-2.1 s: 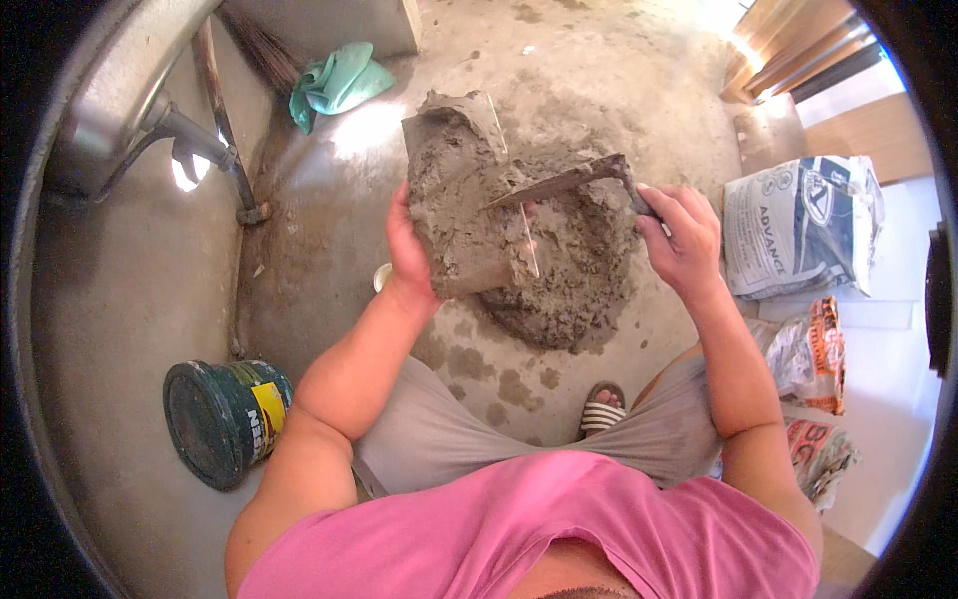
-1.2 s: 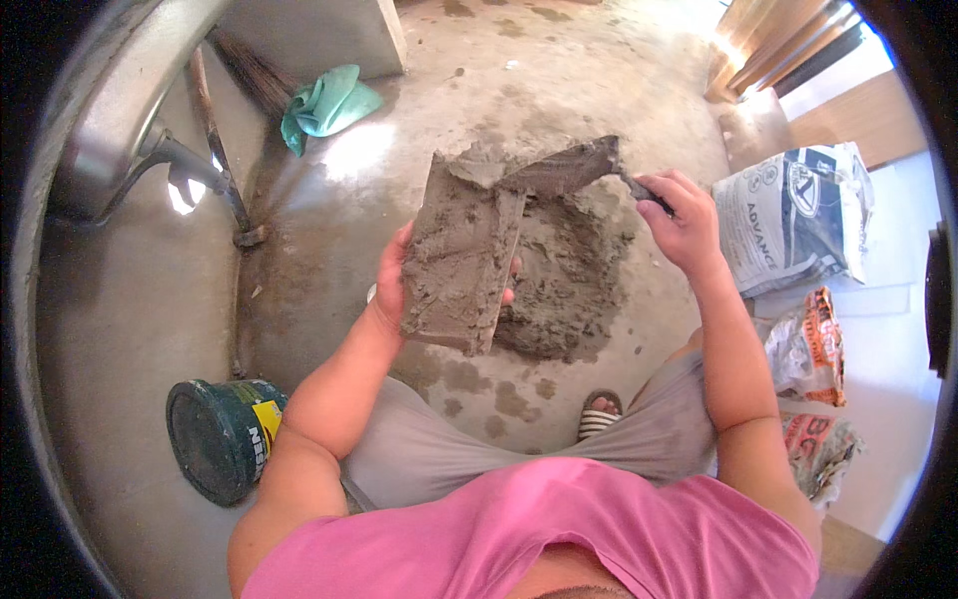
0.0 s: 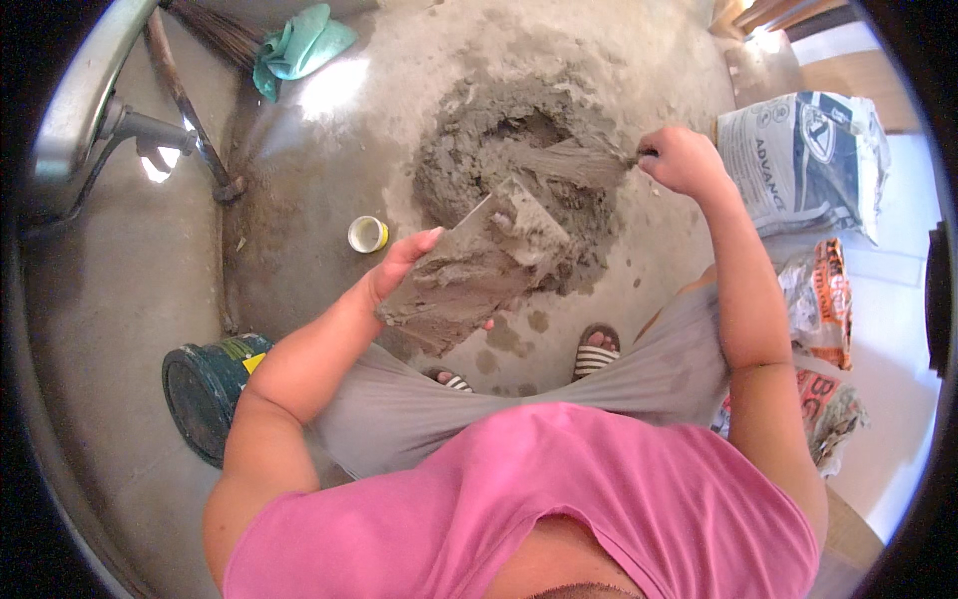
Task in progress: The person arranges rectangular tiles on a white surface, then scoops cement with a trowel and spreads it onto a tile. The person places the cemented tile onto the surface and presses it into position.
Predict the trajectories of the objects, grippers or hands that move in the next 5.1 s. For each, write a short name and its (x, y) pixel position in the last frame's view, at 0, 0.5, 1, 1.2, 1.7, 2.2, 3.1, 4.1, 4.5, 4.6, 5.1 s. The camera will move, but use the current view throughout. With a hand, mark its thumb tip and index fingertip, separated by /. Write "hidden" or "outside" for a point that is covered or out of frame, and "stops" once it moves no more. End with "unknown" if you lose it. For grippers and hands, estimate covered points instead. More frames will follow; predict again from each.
beige rectangular tile: (473, 270) (460, 175) (434, 100) (434, 94) (448, 95) (447, 89) (419, 147) (453, 154) (421, 137) (410, 136) (411, 117)
pointed metal trowel: (581, 163) (596, 124) (540, 150) (534, 136) (500, 67) (502, 25) (585, 91) (558, 102) (585, 97) (593, 66) (522, 127)
left hand: (434, 229)/(501, 243) (421, 145)/(482, 140) (402, 86)/(459, 65) (402, 88)/(457, 66) (404, 93)/(466, 74) (423, 91)/(453, 71) (365, 131)/(455, 119) (412, 153)/(468, 135) (350, 128)/(449, 104) (345, 126)/(441, 97) (343, 112)/(427, 77)
right hand: (647, 162)/(643, 151) (666, 155)/(673, 144) (646, 199)/(638, 169) (637, 188)/(628, 157) (610, 116)/(598, 83) (602, 70)/(597, 44) (653, 133)/(648, 137) (622, 131)/(629, 126) (644, 135)/(658, 133) (656, 130)/(668, 125) (613, 163)/(613, 142)

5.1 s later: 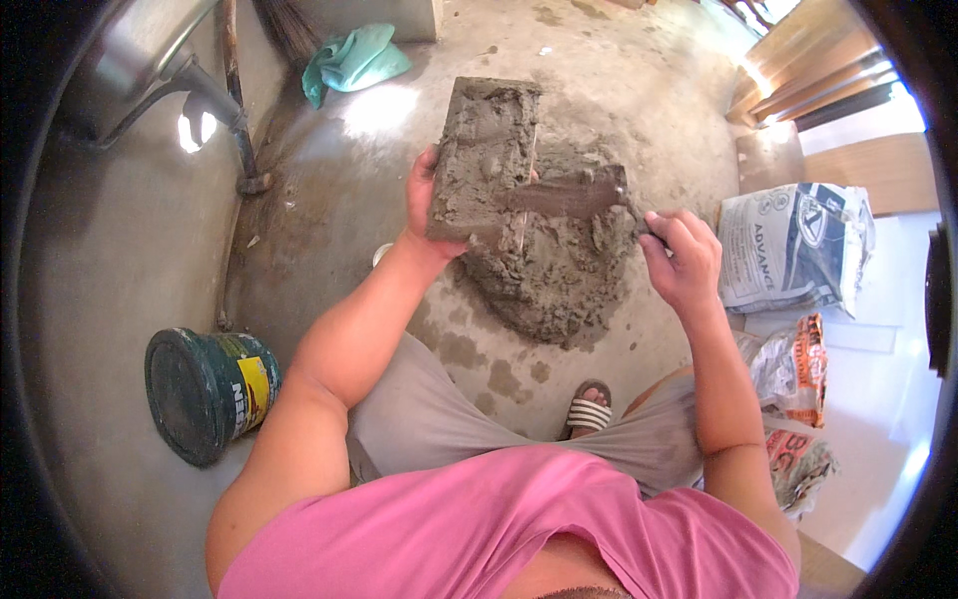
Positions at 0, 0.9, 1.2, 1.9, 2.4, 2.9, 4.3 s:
beige rectangular tile: (484, 162) (495, 177) (505, 189) (504, 169) (491, 145) (510, 138) (502, 142)
pointed metal trowel: (578, 193) (617, 163) (601, 202) (565, 236) (557, 224) (590, 250) (641, 205)
left hand: (423, 140)/(503, 129) (444, 152)/(513, 146) (466, 164)/(528, 167) (463, 148)/(530, 141) (432, 122)/(502, 103) (434, 111)/(514, 97) (419, 113)/(516, 97)
right hand: (647, 237)/(652, 220) (677, 203)/(678, 209) (662, 227)/(664, 235) (641, 259)/(639, 262) (603, 293)/(612, 288) (621, 326)/(633, 315) (659, 280)/(672, 276)

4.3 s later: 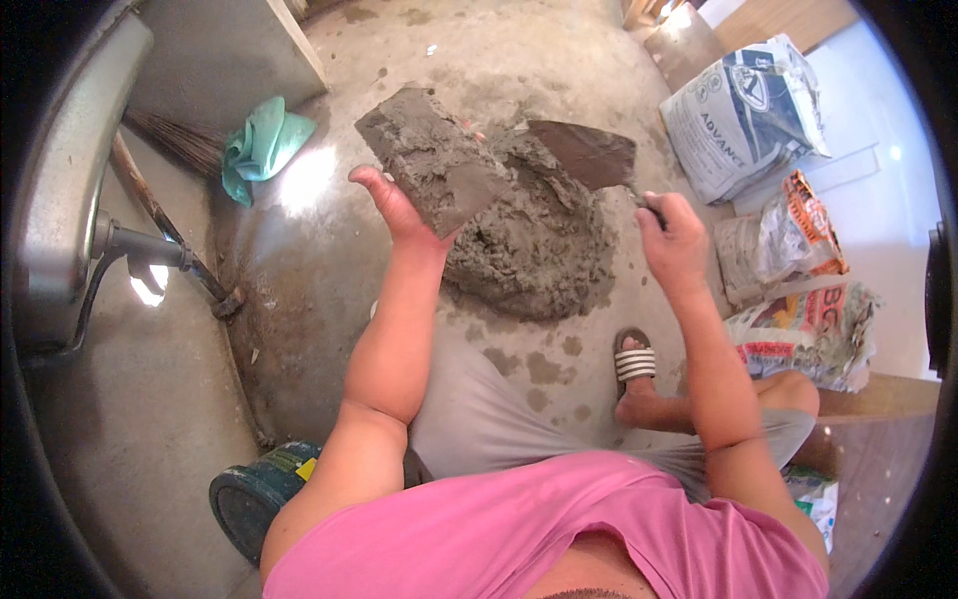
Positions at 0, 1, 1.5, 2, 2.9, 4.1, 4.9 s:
beige rectangular tile: (434, 160) (477, 183) (461, 176) (412, 151) (462, 157) (496, 150) (461, 172)
pointed metal trowel: (591, 154) (567, 89) (581, 196) (528, 193) (513, 120) (459, 20) (526, 64)
left hand: (344, 173)/(427, 111) (378, 168)/(494, 138) (386, 165)/(463, 131) (356, 162)/(397, 113) (436, 146)/(474, 122) (460, 139)/(507, 123) (411, 167)/(474, 140)
right hand: (641, 215)/(651, 206) (626, 135)/(632, 126) (628, 233)/(636, 229) (577, 251)/(586, 243) (600, 149)/(599, 144) (568, 27)/(569, 25) (598, 65)/(585, 64)

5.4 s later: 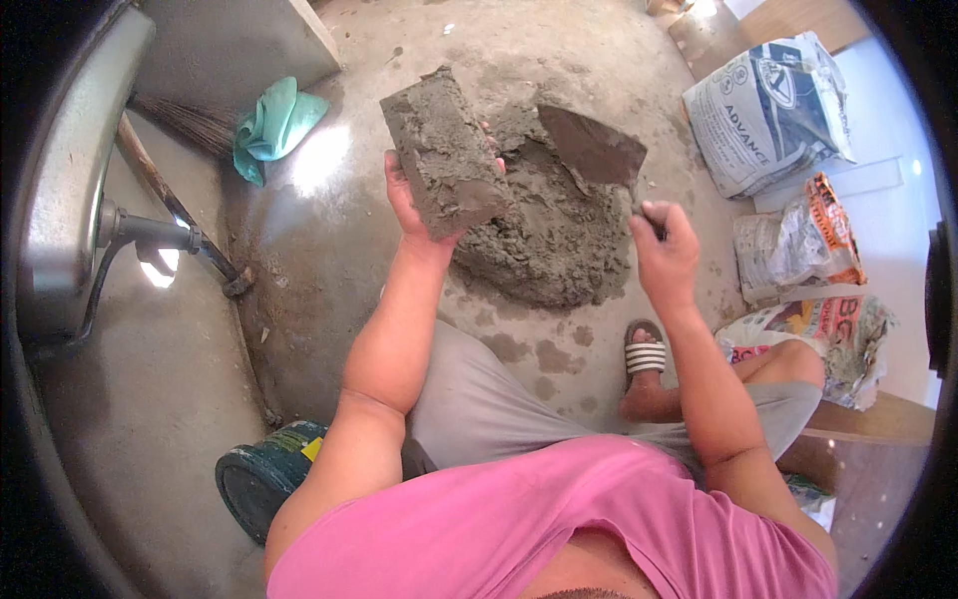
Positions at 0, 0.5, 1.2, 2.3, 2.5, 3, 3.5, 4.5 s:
beige rectangular tile: (445, 154) (465, 152) (481, 167) (434, 153) (430, 149) (421, 150) (410, 184) hidden
pointed metal trowel: (599, 147) (570, 164) (571, 52) (580, 182) (541, 213) (580, 161) (539, 209) hidden
left hand: (385, 152)/(451, 112) (398, 152)/(453, 116) (425, 153)/(498, 123) (377, 154)/(429, 110) (379, 147)/(418, 109) (366, 157)/(413, 108) (341, 192)/(420, 131) unknown
right hand: (635, 222)/(644, 212) (602, 232)/(614, 220) (658, 103)/(661, 98) (612, 256)/(622, 244) (580, 279)/(589, 264) (601, 223)/(610, 212) (571, 202)/(574, 192) unknown

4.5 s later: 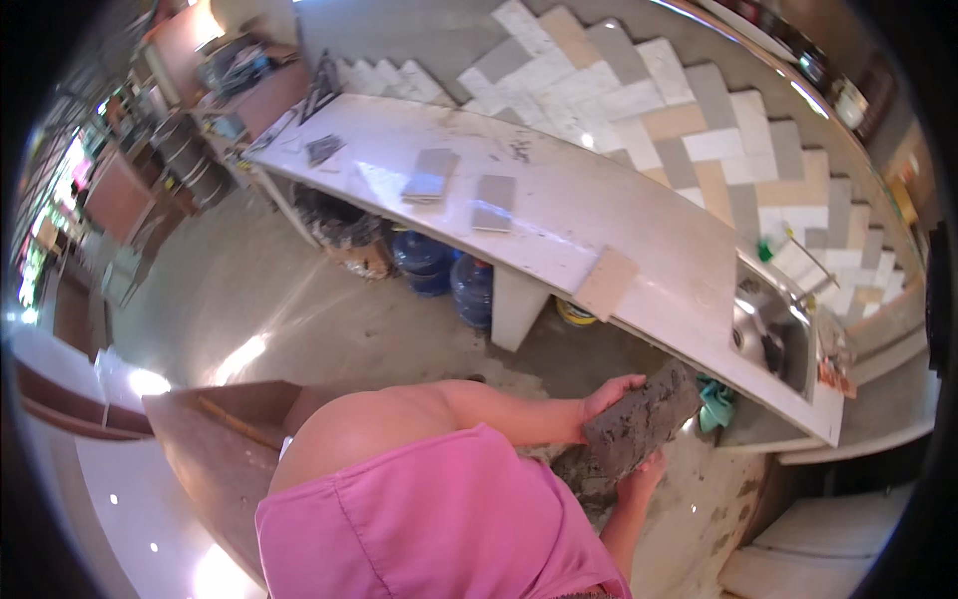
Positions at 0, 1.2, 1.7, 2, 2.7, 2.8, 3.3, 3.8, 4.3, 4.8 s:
beige rectangular tile: (641, 421) (360, 231) (345, 173) (380, 152) (454, 114) (461, 111) (491, 103) stops
left hand: (644, 374)/(671, 399) (337, 209)/(365, 193) (333, 162)/(354, 147) (363, 158)/(380, 158) (422, 100)/(422, 93) (432, 96)/(433, 89) (463, 83)/(463, 79) (470, 83)/(473, 79) stops
right hand: (653, 444)/(651, 434) (401, 189)/(364, 165) (380, 141)/(351, 130) (421, 138)/(400, 130) (483, 136)/(481, 135) (489, 133)/(487, 132) (512, 122)/(513, 124) (500, 123)/(508, 127) stops

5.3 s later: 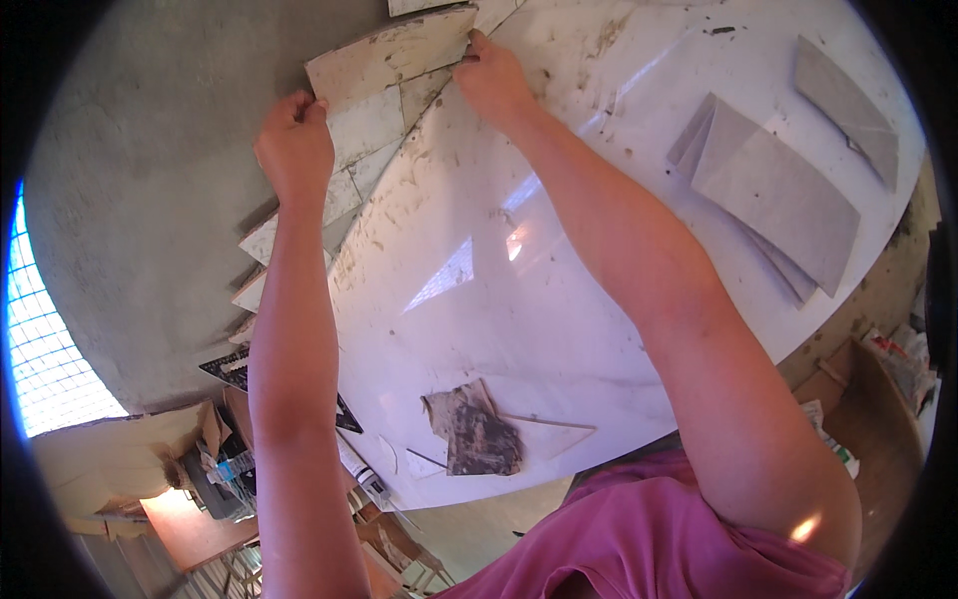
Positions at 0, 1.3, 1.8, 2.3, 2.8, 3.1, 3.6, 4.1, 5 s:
beige rectangular tile: (389, 57) (384, 57) (383, 54) (379, 60) (370, 72) (378, 59) (378, 57) (380, 56) (411, 40)
left hand: (318, 106)/(307, 101) (316, 88)/(306, 94) (317, 88)/(307, 95) (318, 85)/(306, 95) (318, 82)/(306, 91) (316, 89)/(304, 101) (315, 92)/(306, 105) (317, 91)/(309, 103) (336, 73)/(325, 81)
right hand: (462, 68)/(458, 41) (450, 73)/(468, 39) (447, 79)/(444, 62) (448, 68)/(468, 29) (456, 61)/(467, 27) (452, 81)/(451, 55) (452, 82)/(449, 79) (448, 79)/(446, 62) (487, 51)/(480, 42)

